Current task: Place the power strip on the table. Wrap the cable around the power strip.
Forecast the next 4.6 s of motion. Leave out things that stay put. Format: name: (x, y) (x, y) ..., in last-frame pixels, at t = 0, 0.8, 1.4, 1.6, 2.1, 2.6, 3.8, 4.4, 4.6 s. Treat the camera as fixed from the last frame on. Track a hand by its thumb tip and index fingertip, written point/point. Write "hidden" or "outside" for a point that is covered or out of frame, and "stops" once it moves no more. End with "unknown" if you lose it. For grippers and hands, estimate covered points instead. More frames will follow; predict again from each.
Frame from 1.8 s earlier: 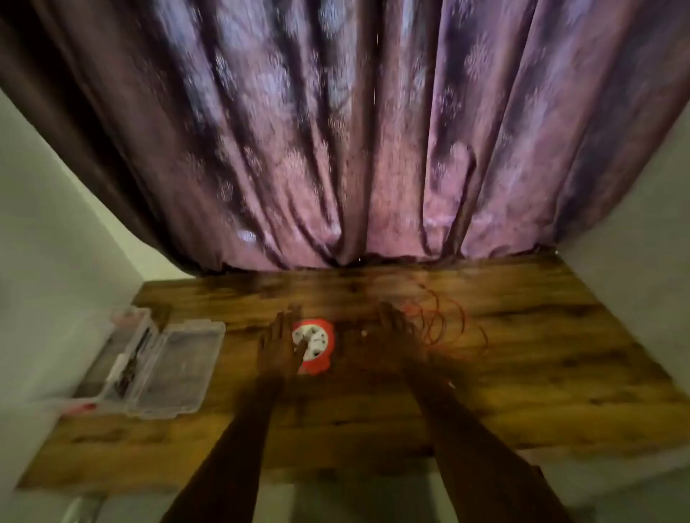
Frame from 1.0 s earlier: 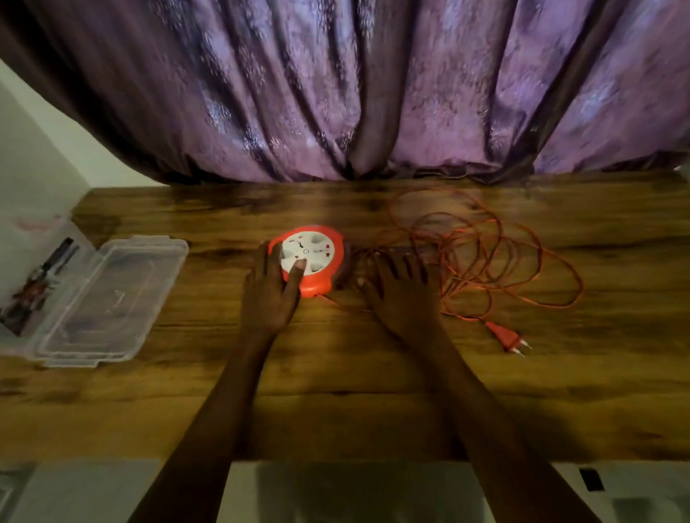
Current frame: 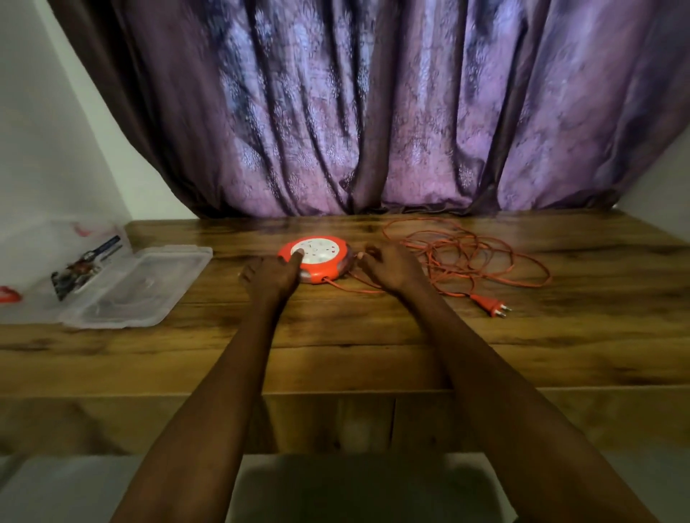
round orange and white power strip reel: (316, 254) (373, 221) (459, 198) (470, 202) (411, 207) (336, 200) (389, 197) (378, 209) (379, 211)
orange power cable with plug: (458, 257) (458, 257) (406, 259) (404, 257) (335, 250) (257, 245) (278, 231) stops
left hand: (300, 252)/(287, 271) (336, 211)/(337, 209) (472, 277)/(453, 254) (484, 282)/(463, 255) (373, 268)/(365, 251) (288, 261)/(282, 242) (366, 222)/(369, 226) (353, 219)/(350, 214) (354, 217)/(351, 214)
right hand: (363, 257)/(367, 255) (391, 211)/(387, 216) (482, 200)/(479, 203) (491, 205)/(489, 208) (429, 210)/(432, 210) (355, 203)/(357, 203) (407, 212)/(412, 206) (396, 226)/(414, 202) (390, 233)/(376, 206)

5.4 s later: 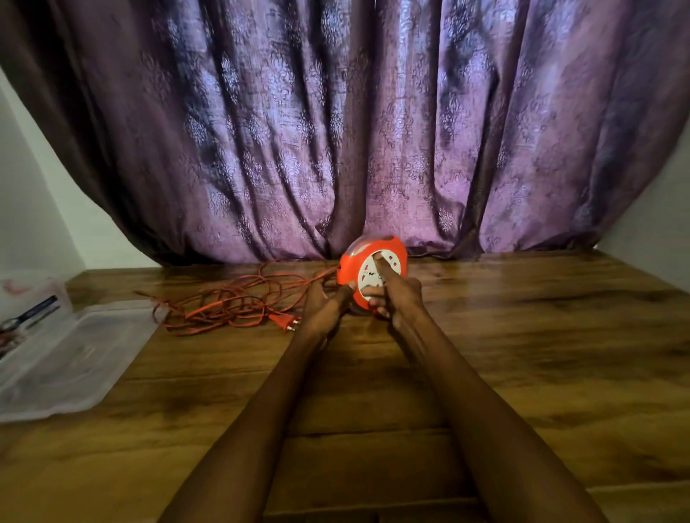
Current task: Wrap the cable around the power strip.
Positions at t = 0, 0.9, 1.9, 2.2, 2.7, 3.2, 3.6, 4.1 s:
round orange and white power strip reel: (374, 273) (357, 266) (349, 283) (361, 273) (359, 264) (374, 262) (368, 258) (368, 260)
orange power cable with plug: (235, 304) (235, 304) (235, 304) (235, 304) (235, 304) (240, 311) (275, 311) (260, 307)
left hand: (353, 285)/(347, 274) (335, 273)/(333, 267) (322, 271)/(328, 266) (337, 278)/(335, 269) (331, 276)/(330, 270) (304, 274)/(314, 273) (298, 271)/(295, 263) (251, 264)/(262, 267)
right hand: (376, 256)/(373, 281) (361, 284)/(353, 249) (368, 286)/(345, 293) (360, 288)/(356, 251) (372, 248)/(391, 248) (395, 254)/(391, 256) (389, 246)/(390, 249) (387, 245)/(395, 259)

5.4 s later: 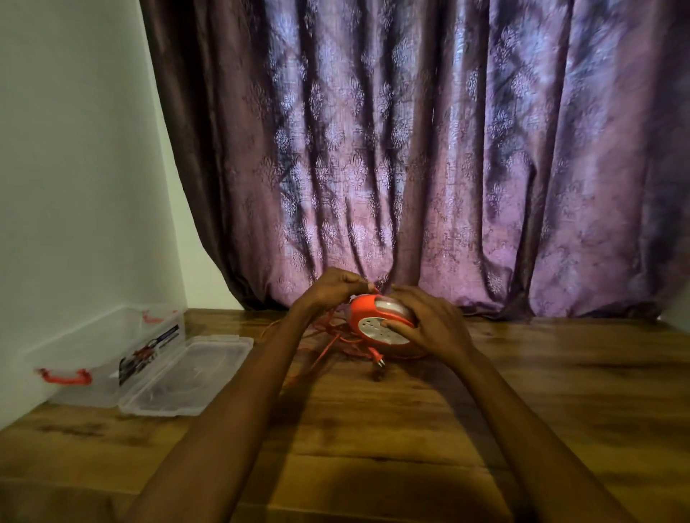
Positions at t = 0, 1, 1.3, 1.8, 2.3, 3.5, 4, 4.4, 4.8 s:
round orange and white power strip reel: (383, 324) (373, 345) (376, 348) (377, 346) (342, 290) (422, 298) (417, 310) (393, 320) (386, 319)
orange power cable with plug: (332, 340) (318, 364) (320, 365) (319, 366) (335, 372) (368, 380) (361, 372) (355, 380) (358, 391)
left hand: (368, 287)/(369, 291) (336, 329)/(349, 311) (349, 330)/(356, 314) (353, 327)/(358, 309) (310, 291)/(312, 285) (335, 343)/(341, 336) (363, 288)/(368, 283) (378, 270)/(382, 268) (383, 283)/(377, 274)
right hand: (386, 323)/(390, 295) (366, 338)/(371, 307) (369, 336)/(375, 312) (379, 325)/(377, 318) (403, 352)/(401, 352) (448, 290)/(462, 281) (438, 297)/(441, 277) (414, 302)/(413, 282) (399, 291)/(404, 281)

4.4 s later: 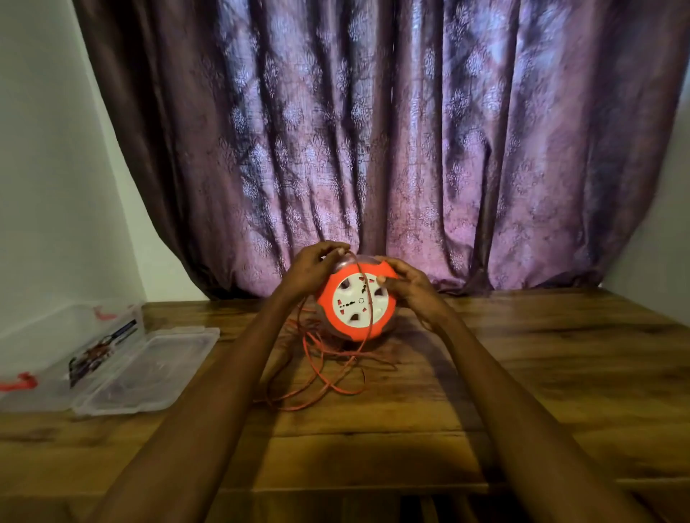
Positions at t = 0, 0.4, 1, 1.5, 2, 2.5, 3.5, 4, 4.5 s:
round orange and white power strip reel: (359, 300) (352, 300) (326, 294) (285, 271) (299, 282) (297, 286) (302, 291) (369, 294) (404, 286)
orange power cable with plug: (323, 361) (327, 371) (320, 367) (323, 362) (325, 366) (322, 364) (336, 365) (344, 371) (352, 358)
left hand: (342, 252)/(347, 250) (347, 265)/(341, 255) (311, 261)/(306, 259) (256, 254)/(256, 257) (267, 268)/(267, 272) (264, 281)/(261, 284) (270, 279)/(268, 280) (344, 265)/(340, 257) (355, 363)/(340, 368)
right hand: (379, 281)/(377, 262) (364, 272)/(369, 262) (357, 285)/(355, 279) (385, 314)/(379, 309) (362, 321)/(356, 316) (347, 371)/(344, 369) (366, 343)/(359, 340) (388, 275)/(388, 269) (428, 285)/(438, 281)

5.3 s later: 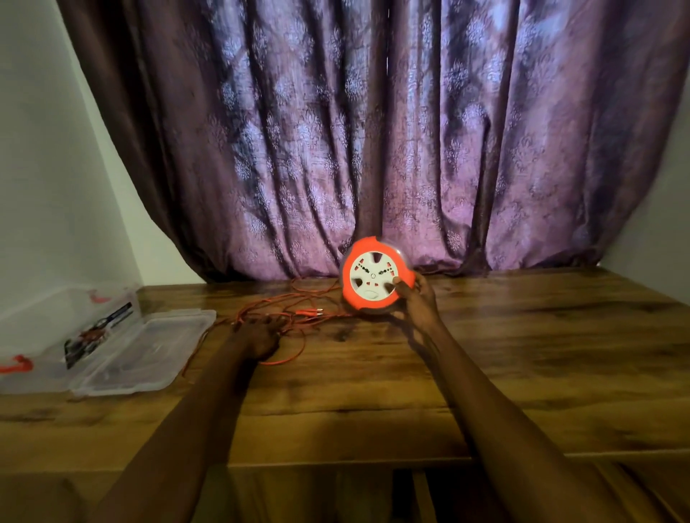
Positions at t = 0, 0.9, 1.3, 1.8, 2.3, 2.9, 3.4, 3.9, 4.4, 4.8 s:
round orange and white power strip reel: (373, 276) (375, 270) (378, 276) (385, 280) (377, 290) (383, 275) (390, 285) (415, 278) (407, 287) (414, 292)
orange power cable with plug: (282, 321) (289, 310) (289, 310) (289, 310) (289, 310) (289, 310) (289, 310) (315, 301) (321, 309) (323, 313)
left hand: (278, 334)/(285, 320) (356, 284)/(354, 278) (358, 288)/(354, 282) (362, 290)/(360, 285) (353, 285)/(358, 282) (361, 287)/(361, 277) (362, 288)/(364, 281) (347, 289)/(343, 283) (362, 300)/(359, 302) (369, 298)/(366, 310)
right hand: (390, 283)/(399, 276) (386, 289)/(380, 257) (378, 291)/(377, 264) (391, 272)/(396, 289) (389, 301)/(371, 298) (375, 260)/(388, 281) (408, 279)/(406, 278) (432, 274)/(439, 273) (423, 280)/(431, 276) (433, 282)/(433, 276)

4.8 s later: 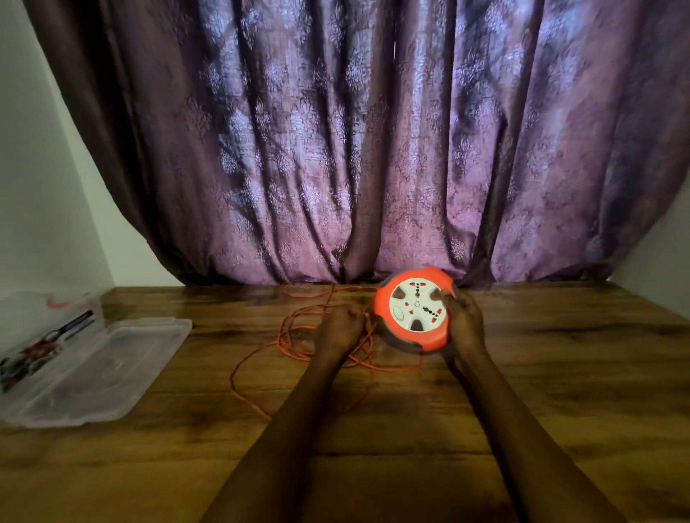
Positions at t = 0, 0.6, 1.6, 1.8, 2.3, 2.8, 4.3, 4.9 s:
round orange and white power strip reel: (416, 307) (407, 306) (355, 329) (354, 326) (345, 308) (299, 248) (302, 234) (354, 263)
orange power cable with plug: (310, 340) (338, 330) (317, 356) (317, 358) (320, 356) (317, 352) (309, 348) (328, 359)
left hand: (364, 312)/(361, 326) (345, 282)/(352, 290) (359, 268)/(354, 281) (345, 265)/(350, 270) (324, 287)/(326, 273) (267, 254)/(267, 253) (276, 244)/(279, 246) (320, 247)/(323, 251)
right hand: (437, 297)/(437, 291) (425, 291)/(437, 277) (348, 300)/(360, 261) (347, 295)/(353, 271) (364, 290)/(377, 272) (374, 338)/(377, 324) (324, 399)/(332, 396) (387, 252)/(393, 243)

